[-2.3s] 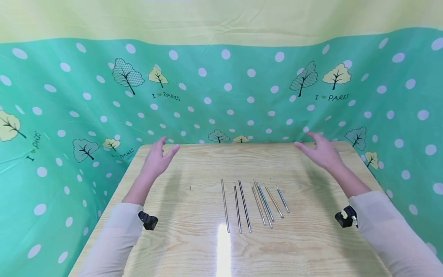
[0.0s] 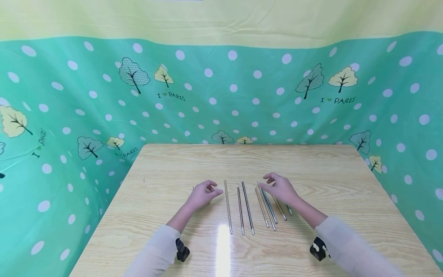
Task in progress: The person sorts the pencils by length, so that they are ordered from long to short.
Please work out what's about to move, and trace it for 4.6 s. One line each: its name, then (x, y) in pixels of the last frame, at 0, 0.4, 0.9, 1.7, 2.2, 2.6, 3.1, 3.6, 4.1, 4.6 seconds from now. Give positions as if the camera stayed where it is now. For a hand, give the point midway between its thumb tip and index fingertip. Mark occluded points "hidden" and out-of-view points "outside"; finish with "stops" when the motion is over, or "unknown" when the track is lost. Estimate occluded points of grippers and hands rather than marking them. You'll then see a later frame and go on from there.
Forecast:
long yellow pencil: (228, 206) (228, 206) (228, 206) (228, 207) (227, 206) (222, 204) (222, 204) (223, 200) (231, 193) (236, 190)
dark blue pencil: (248, 207) (248, 207) (248, 207) (248, 208) (248, 207) (249, 206) (251, 205) (251, 201) (248, 194) (247, 190)
left hand: (217, 190) (220, 193) (222, 195) (226, 198) (225, 198) (222, 197) (222, 197) (222, 192) (229, 183) (232, 180)
right hand: (260, 182) (252, 189) (246, 193) (242, 197) (243, 199) (244, 199) (244, 201) (246, 194) (244, 183) (243, 179)

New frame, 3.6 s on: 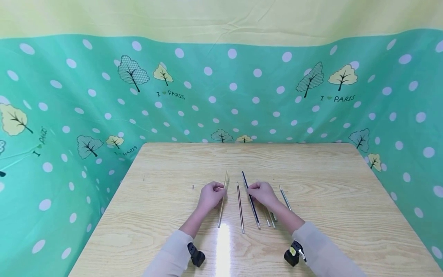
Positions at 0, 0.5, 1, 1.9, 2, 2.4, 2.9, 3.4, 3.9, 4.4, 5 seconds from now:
long yellow pencil: (223, 199) (231, 192) (236, 189) (235, 188) (235, 188) (235, 188) (234, 188) (229, 185) (220, 180) (212, 175) (206, 173)
dark blue pencil: (251, 199) (248, 193) (247, 189) (245, 188) (245, 188) (245, 188) (246, 188) (247, 187) (247, 188) stops
left hand: (222, 190) (229, 182) (232, 179) (232, 178) (232, 178) (233, 179) (232, 179) (226, 176) (217, 171) (208, 167) (204, 167)
right hand: (246, 192) (244, 182) (243, 177) (241, 177) (241, 176) (241, 177) (242, 177) (242, 177) (243, 178) (244, 179) (245, 181)

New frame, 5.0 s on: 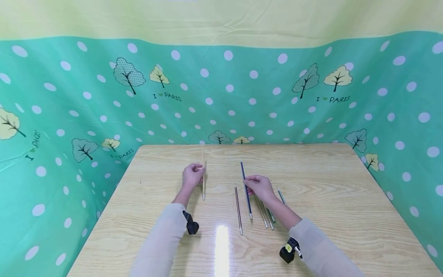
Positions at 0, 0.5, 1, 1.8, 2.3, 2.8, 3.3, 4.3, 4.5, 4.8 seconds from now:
dark blue pencil: (246, 192) (247, 192) (248, 192) (249, 191) (243, 189) (231, 184) (221, 180) (214, 181) stops
left hand: (201, 168) (201, 172) (201, 173) (202, 174) stops
right hand: (243, 182) (243, 183) (244, 183) (244, 181) (239, 178) (227, 173) (218, 170) (211, 173) stops

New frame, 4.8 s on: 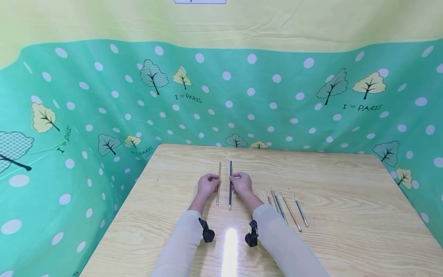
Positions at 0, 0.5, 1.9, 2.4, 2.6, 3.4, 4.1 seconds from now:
right hand: (228, 178) (227, 178) (228, 180) (228, 180) (229, 179) (234, 178) (237, 180)

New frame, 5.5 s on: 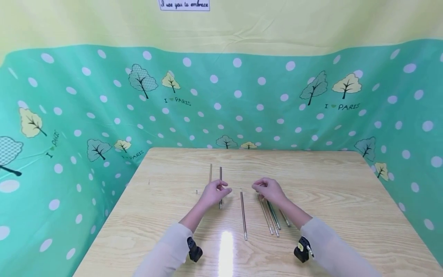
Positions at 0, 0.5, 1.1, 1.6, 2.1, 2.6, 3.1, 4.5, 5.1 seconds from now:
red pencil: (244, 215) (244, 215) (244, 215) (244, 215) (244, 214) (243, 213) (237, 213) (240, 202) (242, 200)
sharpened yellow pencil: (269, 212) (269, 212) (269, 212) (269, 212) (270, 212) (269, 212) (268, 211) (271, 203) (265, 200)
left hand: (227, 189) (233, 197) (238, 202) (240, 205) (241, 206) (241, 205) (238, 205) (238, 192) (239, 188)
right hand: (252, 187) (262, 193) (264, 199) (263, 202) (263, 202) (262, 204) (263, 205) (266, 190) (261, 187)

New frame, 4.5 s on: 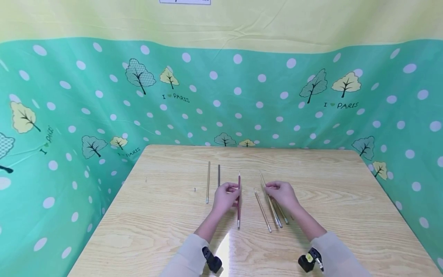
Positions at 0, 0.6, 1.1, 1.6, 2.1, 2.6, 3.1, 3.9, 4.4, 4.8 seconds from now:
red pencil: (239, 200) (241, 198) (240, 198) (240, 198) (240, 198) (240, 197) (237, 195) (229, 183) stops
sharpened yellow pencil: (270, 201) (264, 198) (261, 197) (259, 197) (258, 197) (257, 197) (258, 197) stops
left hand: (237, 190) (238, 186) (238, 186) (239, 186) (238, 185) (238, 186) (235, 183) (225, 172) stops
right hand: (265, 189) (260, 185) (256, 184) (254, 184) (253, 184) (253, 184) stops

